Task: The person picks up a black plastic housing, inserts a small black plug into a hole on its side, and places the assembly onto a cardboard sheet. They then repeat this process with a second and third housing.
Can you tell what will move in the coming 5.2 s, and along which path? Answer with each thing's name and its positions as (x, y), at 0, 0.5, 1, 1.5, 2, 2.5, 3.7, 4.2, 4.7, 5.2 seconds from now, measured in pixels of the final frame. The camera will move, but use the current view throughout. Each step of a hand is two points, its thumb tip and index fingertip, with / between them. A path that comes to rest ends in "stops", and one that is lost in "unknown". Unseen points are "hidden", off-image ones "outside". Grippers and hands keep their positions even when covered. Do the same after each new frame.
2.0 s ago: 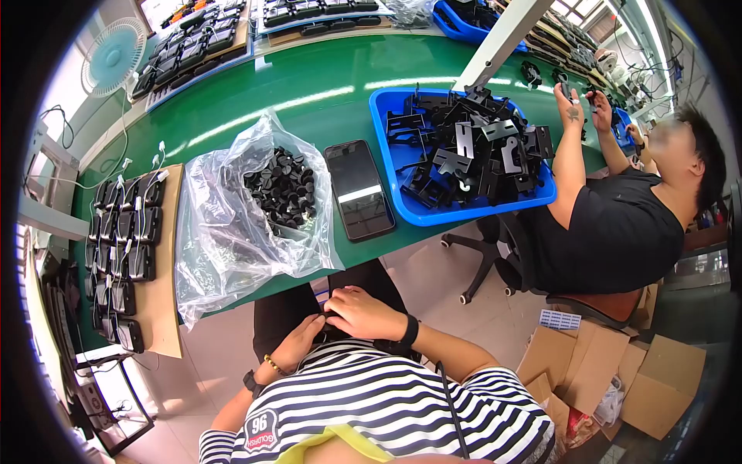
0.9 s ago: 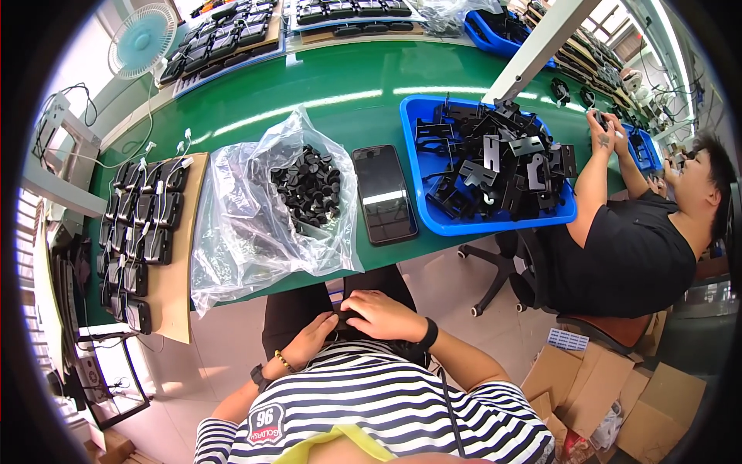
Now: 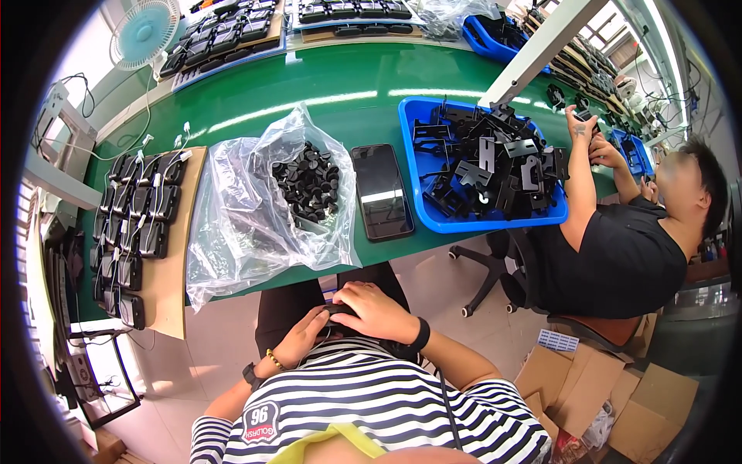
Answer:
black plastic housing with white cable: (337, 313) (335, 320) (336, 310) (342, 314) (336, 317) (333, 319) (315, 79) (307, 77) stops
black plastic housing with white cable: (153, 238) (153, 238) (153, 238) (153, 238) (153, 238) (153, 238) (153, 238) (156, 237) (177, 275) (258, 338)
left hand: (321, 313)/(331, 310) (322, 318)/(332, 312) (324, 316)/(331, 303) (324, 321)/(335, 307) (311, 321)/(325, 309) (305, 320)/(318, 306) (291, 320)/(307, 312) (301, 314)/(313, 305) (264, 321)/(277, 311) (262, 355)/(260, 307)
right hand: (337, 316)/(337, 301) (340, 326)/(339, 311) (339, 320)/(335, 304) (337, 323)/(337, 308) (321, 328)/(325, 314) (312, 325)/(319, 314) (303, 64)/(306, 47) (168, 245)/(152, 218) (193, 284)/(164, 260) (279, 347)/(249, 334)

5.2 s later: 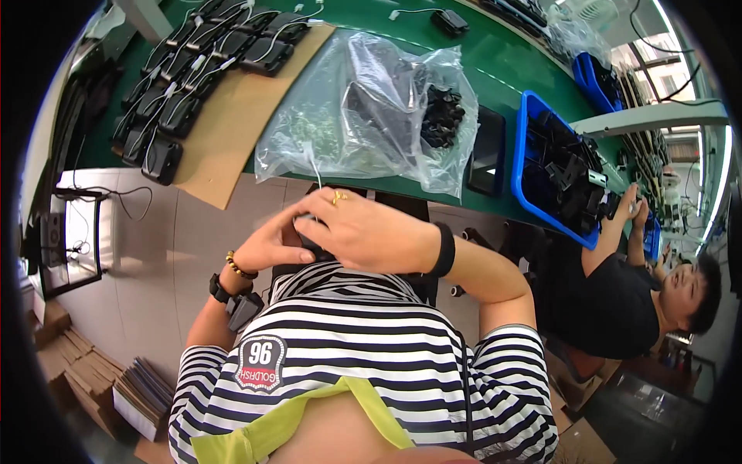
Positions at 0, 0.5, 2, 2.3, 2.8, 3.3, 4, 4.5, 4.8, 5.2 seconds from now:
black plastic housing with white cable: (314, 235) (360, 244) (345, 234) (340, 235) (344, 236) (355, 238) (357, 246) (359, 243) stops
left hand: (310, 256)/(323, 205) (365, 262)/(369, 237) (351, 240)/(343, 223) (346, 238)/(337, 218) (353, 238)/(334, 216) (363, 233)/(358, 229) (358, 233)/(363, 240) (362, 229)/(367, 237) stops
right hand: (338, 253)/(312, 228) (385, 276)/(372, 259) (469, 187)/(495, 166) (473, 206)/(484, 190) (466, 189)/(494, 167) (470, 206)/(501, 185) (477, 200)/(498, 178) (487, 157)/(506, 134) stops

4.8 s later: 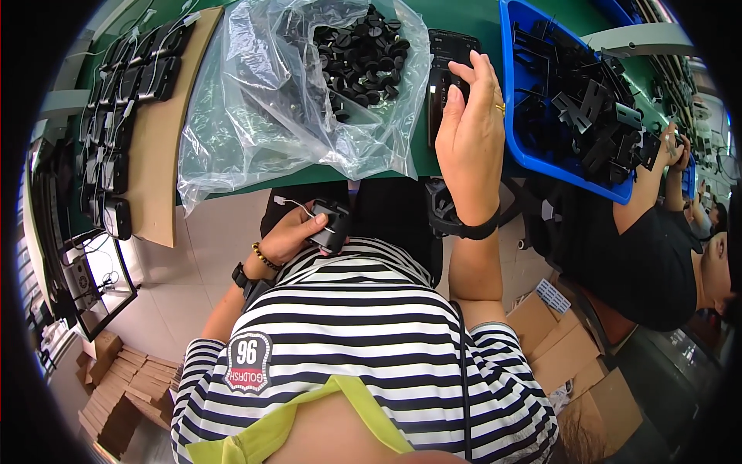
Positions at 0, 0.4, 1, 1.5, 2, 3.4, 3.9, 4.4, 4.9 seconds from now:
black plastic housing with white cable: (329, 225) (329, 224) (327, 226) (326, 227) (321, 226) (337, 243) (334, 235) (335, 230) (318, 224)
left hand: (323, 215)/(339, 216) (322, 212)/(339, 215) (320, 219)/(336, 215) (319, 219)/(333, 216) (315, 220)/(326, 212) (329, 235)/(344, 226) (331, 228)/(342, 218) (334, 222)/(344, 214) (318, 219)/(331, 202)
right hand: (454, 87)/(475, 54) (451, 91)/(476, 57) (480, 158)/(500, 124) (456, 144)/(462, 119) (473, 152)/(483, 125) (449, 138)/(478, 109) (571, 132)/(586, 129) (539, 79)/(553, 91) (580, 87)/(590, 113)

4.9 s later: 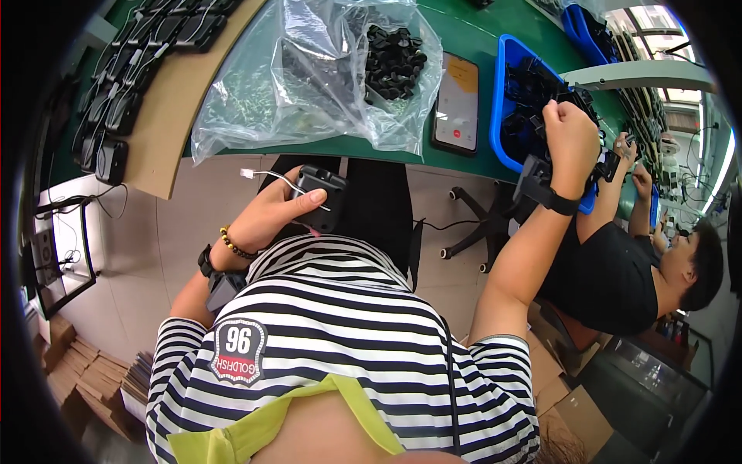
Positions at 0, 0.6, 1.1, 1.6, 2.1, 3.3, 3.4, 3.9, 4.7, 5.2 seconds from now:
black plastic housing with white cable: (319, 198) (326, 179) (330, 175) (332, 192) (325, 189) (329, 197) (329, 197) (331, 199) (322, 208) (309, 199)
black metal mounting bracket: hidden (367, 187) (351, 179) (354, 206) (347, 202) hidden hidden hidden hidden hidden
small black knob screw: hidden hidden hidden hidden (399, 88) (350, 196) (349, 196) (348, 201) hidden hidden
left hand: (323, 189)/(330, 183) (332, 182)/(329, 164) (329, 175)/(330, 163) (335, 203)/(341, 179) (327, 197)/(333, 179) (346, 213)/(347, 187) (346, 214)/(346, 187) (347, 215)/(346, 190) (336, 225)/(340, 199) (323, 213)/(324, 190)
right hand: (549, 105)/(556, 126) (388, 185)/(396, 196) (365, 193)/(379, 208) (400, 178)/(406, 162) (403, 89)/(398, 78) (360, 200)/(351, 187) (358, 199)/(350, 187) (356, 202)/(348, 192) (330, 206)/(351, 200) (327, 204)/(342, 196)

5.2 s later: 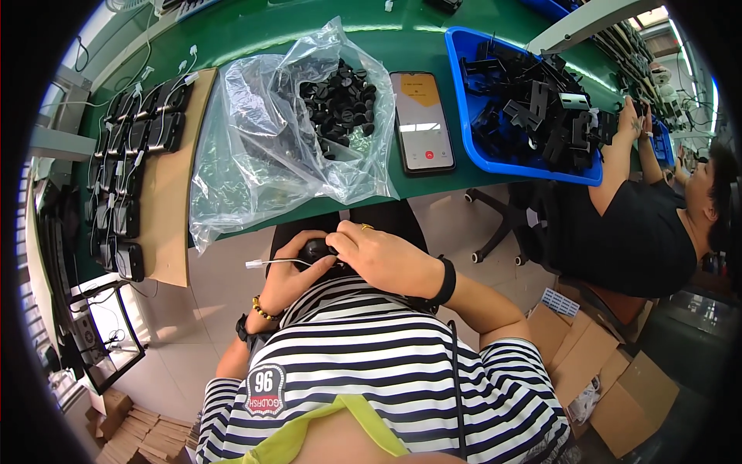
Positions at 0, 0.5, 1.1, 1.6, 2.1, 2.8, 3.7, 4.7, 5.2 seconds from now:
black plastic housing with white cable: (317, 252) (319, 252) (322, 254) (326, 253) (330, 253) (335, 253) (340, 255) stops
left hand: (333, 262)/(329, 240) (331, 263)/(329, 241) (335, 266)/(335, 243) (336, 265)/(334, 241) (343, 266)/(340, 243) (349, 270)/(347, 245) (353, 271)/(352, 247) (353, 276)/(353, 250) (353, 277)/(353, 252)
right hand: (331, 257)/(342, 246) (332, 257)/(342, 242) (336, 263)/(347, 247) (327, 256)/(338, 238) (337, 258)/(343, 239) (340, 259)/(347, 240) (347, 261)/(355, 241) (347, 263)/(354, 244) (350, 266)/(358, 247)

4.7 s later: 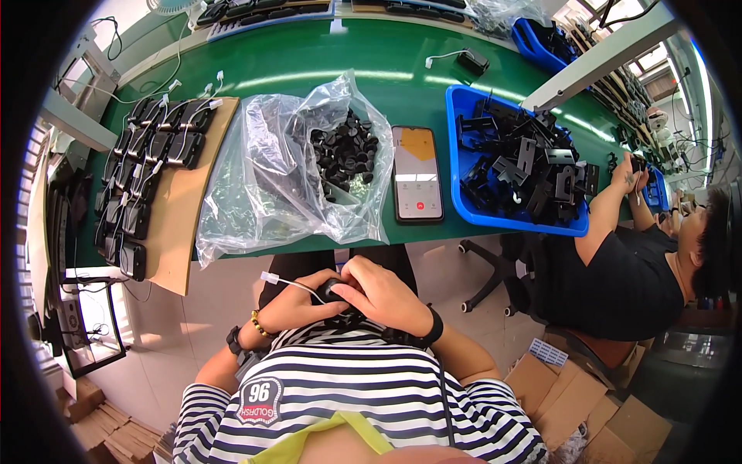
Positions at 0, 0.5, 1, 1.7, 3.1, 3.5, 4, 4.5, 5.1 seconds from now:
black plastic housing with white cable: (334, 291) (335, 296) (338, 298) (335, 286) (383, 286) (393, 284) (331, 292) (335, 293) (343, 291)
black metal mounting bracket: hidden hidden hidden hidden (364, 298) (372, 296) (300, 293) (308, 292) (325, 288)
small black knob screw: hidden hidden hidden hidden hidden hidden hidden (370, 178) (356, 292)
left hand: (344, 311)/(346, 288) (343, 312)/(345, 290) (347, 314)/(349, 290) (353, 312)/(341, 273) (351, 323)/(372, 315) (325, 300)/(343, 280) (319, 298)/(347, 272) (328, 293)/(343, 285) (339, 293)/(348, 281)
right hand: (339, 298)/(347, 282) (341, 301)/(350, 285) (344, 297)/(351, 283) (344, 286)/(348, 274) (396, 303)/(395, 279) (400, 302)/(410, 270) (372, 278)/(375, 258) (369, 178)/(373, 167) (364, 297)/(349, 285)

